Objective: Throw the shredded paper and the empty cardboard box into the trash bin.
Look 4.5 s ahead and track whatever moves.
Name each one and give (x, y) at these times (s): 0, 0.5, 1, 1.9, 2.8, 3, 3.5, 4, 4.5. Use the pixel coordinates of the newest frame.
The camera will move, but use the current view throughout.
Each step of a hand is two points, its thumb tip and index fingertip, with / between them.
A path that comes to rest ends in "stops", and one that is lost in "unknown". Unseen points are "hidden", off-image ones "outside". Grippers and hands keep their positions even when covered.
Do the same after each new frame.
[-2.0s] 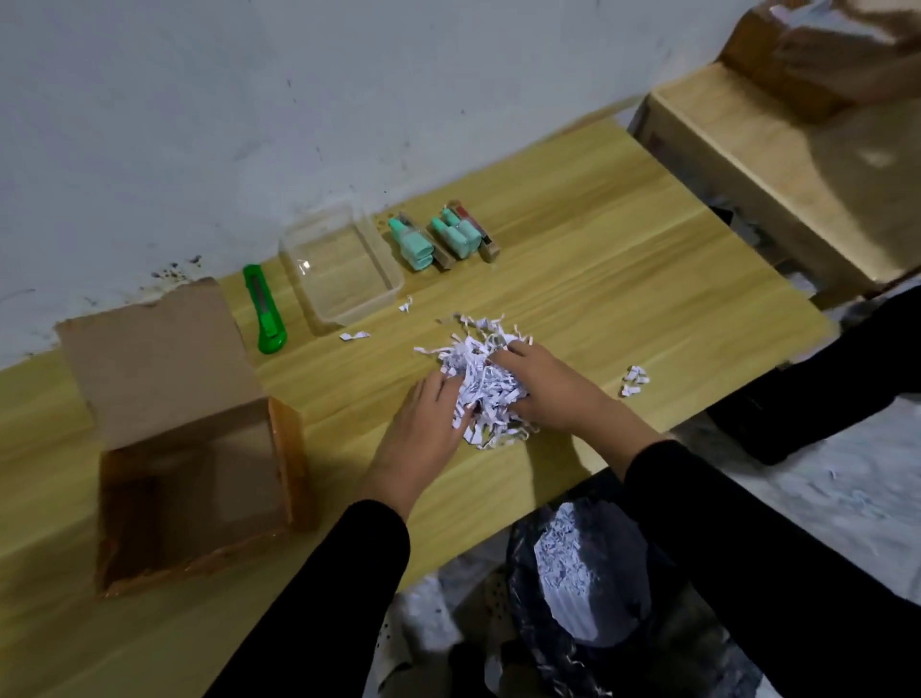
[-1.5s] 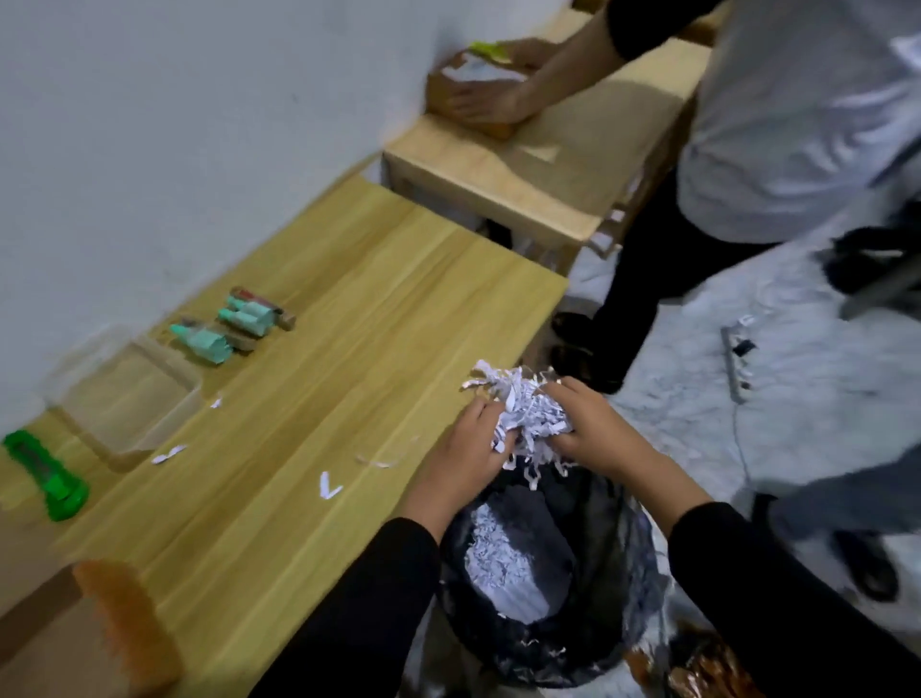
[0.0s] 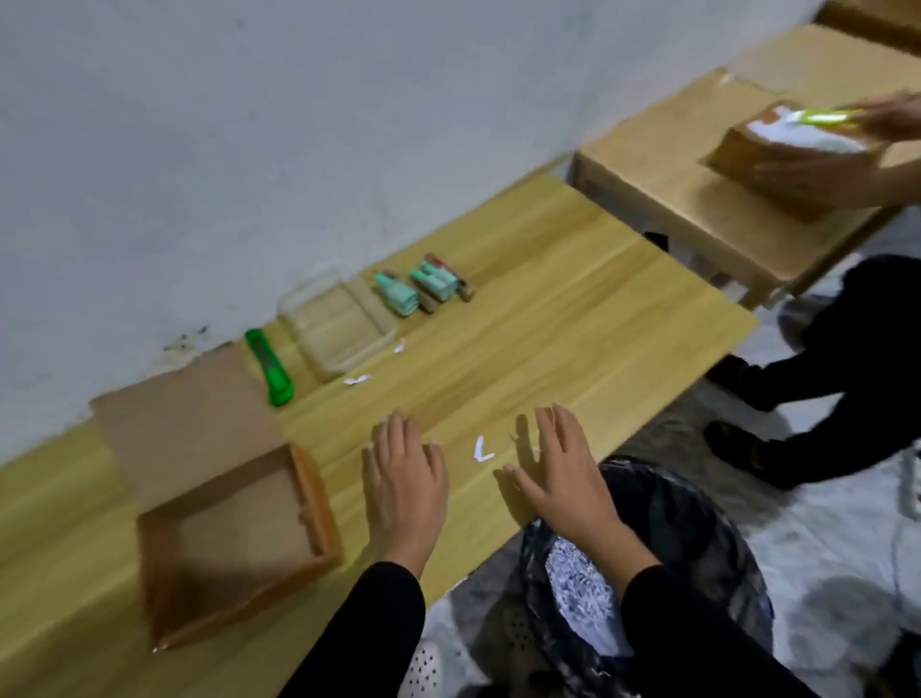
small white paper scraps: (355, 380) (355, 380) (355, 380) (359, 368) (432, 413) (432, 413) (431, 424) (526, 450) (664, 550)
left hand: (429, 442)/(411, 419) (392, 441)/(358, 424) (383, 446)/(354, 434) (384, 446)/(351, 428) (387, 448)/(354, 433) (387, 450)/(354, 433) (386, 449)/(353, 431) (412, 442)/(381, 420) (502, 440)/(471, 410)
right hand: (509, 458)/(541, 402) (406, 406)/(447, 348) (359, 365)/(407, 322) (384, 390)/(372, 364) (457, 426)/(451, 396) (450, 450)/(465, 379) (431, 434)/(420, 426) (543, 457)/(527, 451) (685, 554)/(694, 535)

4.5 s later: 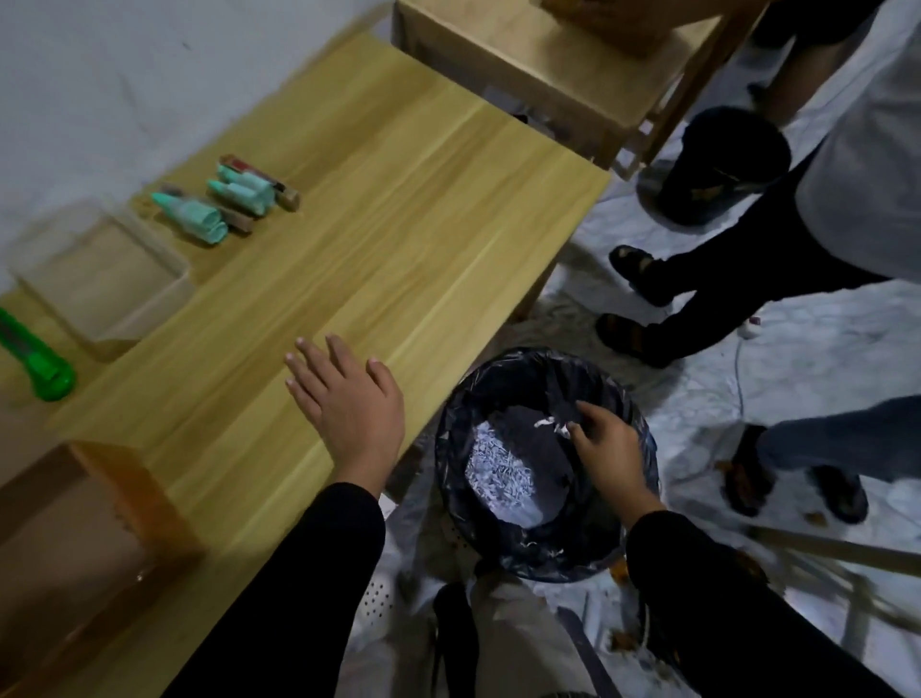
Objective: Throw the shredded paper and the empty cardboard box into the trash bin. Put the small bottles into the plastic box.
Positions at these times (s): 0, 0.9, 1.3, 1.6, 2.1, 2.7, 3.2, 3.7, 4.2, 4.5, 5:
open brown cardboard box: (65, 540) (65, 540) (48, 478) (353, 296) (630, 415) (538, 521) hidden hidden hidden hidden hidden
bunch of small mint-green and brown bottles: (224, 202) (224, 202) (224, 202) (224, 202) (224, 202) (224, 202) (224, 202) (209, 199) (205, 208) (211, 208) (103, 220)
left hand: (368, 364)/(324, 340) outside outside (251, 355)/(223, 296) (573, 412)/(566, 372) (552, 394)/(531, 353) (79, 264)/(54, 254) (65, 296)/(30, 289) (65, 295)/(20, 285) stops
right hand: (573, 423)/(579, 403) (61, 456)/(63, 393) (143, 460)/(122, 395) (451, 325)/(451, 264) (684, 466)/(694, 422) (605, 422)/(629, 386) (292, 221)/(318, 176) (164, 227)/(236, 156) (176, 237)/(223, 172) (183, 235)/(223, 169) (80, 254)/(93, 168)

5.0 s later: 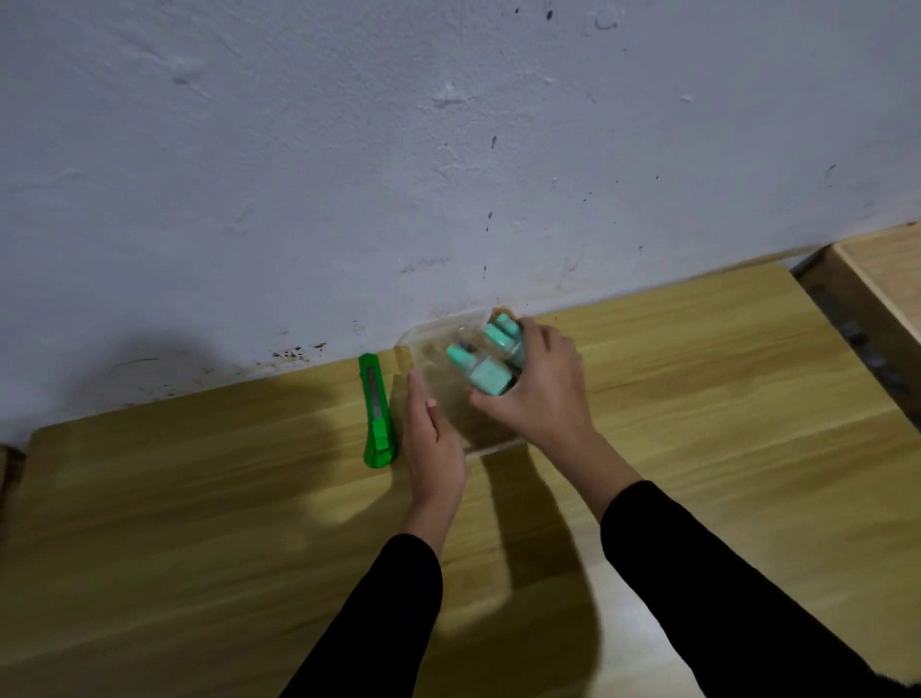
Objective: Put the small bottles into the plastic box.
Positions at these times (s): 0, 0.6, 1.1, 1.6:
bunch of small mint-green and brown bottles: (495, 357) (456, 381) (458, 376) (453, 370)
right hand: (473, 391)/(521, 323) (442, 410)/(472, 339) (440, 401)/(465, 345) (437, 399)/(464, 346)

